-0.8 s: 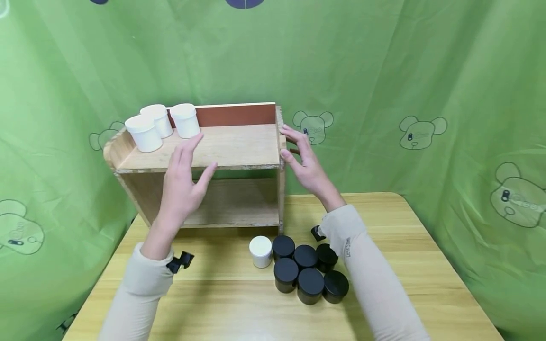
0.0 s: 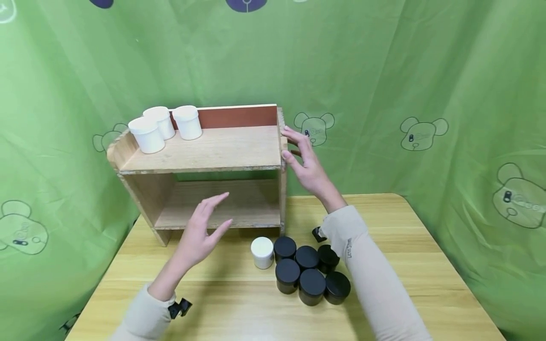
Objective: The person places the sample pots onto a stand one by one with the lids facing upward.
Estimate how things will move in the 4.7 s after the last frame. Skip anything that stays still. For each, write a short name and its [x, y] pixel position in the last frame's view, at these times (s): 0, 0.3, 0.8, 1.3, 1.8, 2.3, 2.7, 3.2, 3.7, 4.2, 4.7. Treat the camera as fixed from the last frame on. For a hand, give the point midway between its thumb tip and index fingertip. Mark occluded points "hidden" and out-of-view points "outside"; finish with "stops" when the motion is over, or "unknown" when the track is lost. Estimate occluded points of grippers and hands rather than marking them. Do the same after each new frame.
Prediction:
white sample pot: [262, 252] [262, 252] [262, 252] [261, 253] [261, 253] [258, 251] [255, 247] [252, 241] [248, 228] [245, 212] [229, 184]
left hand: [244, 207] [260, 227] [273, 246] [277, 248] [277, 249] [274, 247] [271, 242] [267, 238] [265, 226] [261, 211] [243, 182]

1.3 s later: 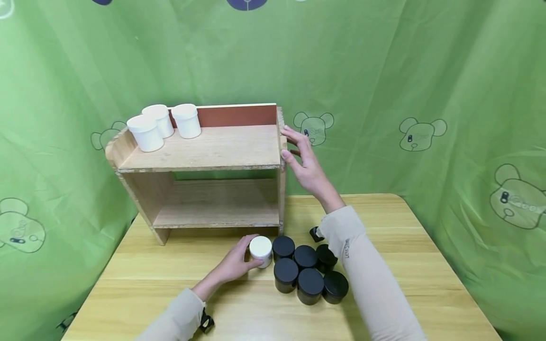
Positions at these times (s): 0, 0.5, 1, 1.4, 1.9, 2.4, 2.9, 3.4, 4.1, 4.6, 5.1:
white sample pot: [260, 252] [260, 252] [257, 250] [255, 246] [252, 240] [248, 227] [244, 212] [229, 183] [203, 144] [186, 131] [179, 130]
left hand: [275, 247] [276, 248] [272, 246] [270, 242] [266, 238] [264, 225] [261, 210] [243, 182] [217, 142] [200, 127] [192, 125]

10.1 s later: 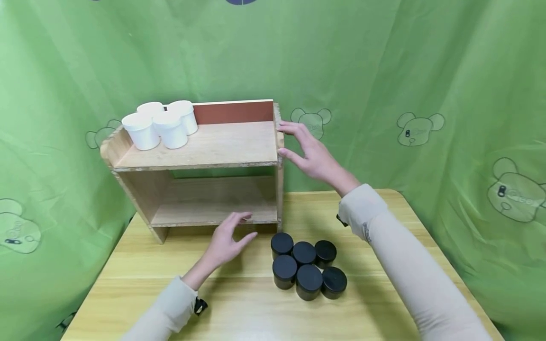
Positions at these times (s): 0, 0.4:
left hand: [268, 223] [281, 235]

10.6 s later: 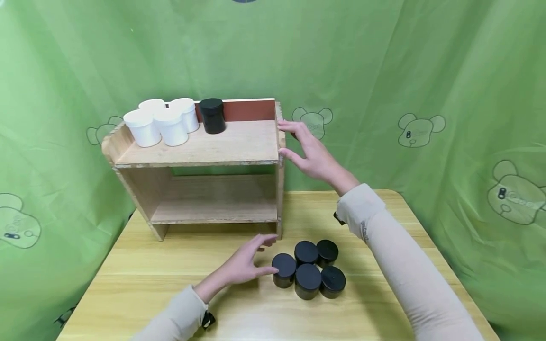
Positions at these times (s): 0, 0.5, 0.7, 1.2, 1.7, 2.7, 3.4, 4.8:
black sample pot: [283, 270] [284, 270] [285, 270] [284, 269] [275, 261] [242, 194] [212, 141] [205, 124]
left hand: [292, 250] [299, 263] [300, 265] [300, 264] [292, 254] [257, 191] [225, 136] [219, 118]

